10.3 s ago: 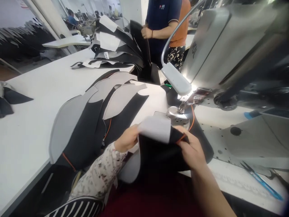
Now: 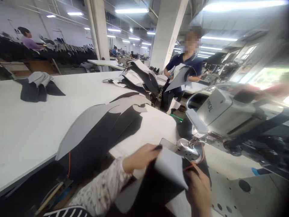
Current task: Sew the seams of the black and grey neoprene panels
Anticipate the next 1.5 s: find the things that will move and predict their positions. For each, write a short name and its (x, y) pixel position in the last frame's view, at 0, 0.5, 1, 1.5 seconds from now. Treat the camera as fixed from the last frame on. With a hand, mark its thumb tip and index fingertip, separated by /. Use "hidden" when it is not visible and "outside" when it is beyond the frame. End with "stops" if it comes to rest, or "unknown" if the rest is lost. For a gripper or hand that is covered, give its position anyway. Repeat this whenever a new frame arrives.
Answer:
black and grey neoprene panel with orange piping: (160, 181) (172, 170) (180, 169) (181, 168)
left hand: (166, 156)/(171, 156) (179, 163)/(185, 145) (187, 159)/(194, 153) (187, 157)/(193, 152)

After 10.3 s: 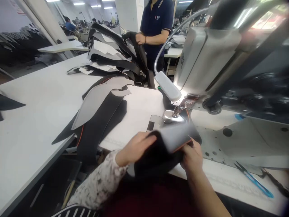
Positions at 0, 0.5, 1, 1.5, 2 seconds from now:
black and grey neoprene panel with orange piping: (160, 151) (162, 150) (164, 145) (164, 145) (163, 143)
left hand: (156, 137)/(163, 139) (172, 144)/(177, 129) (178, 135)/(178, 124) (178, 132)/(178, 123) (177, 126)/(179, 122)
right hand: (179, 145)/(179, 146) (172, 129)/(174, 130) (185, 123)/(183, 119) (185, 121)/(183, 117) (186, 117)/(184, 113)

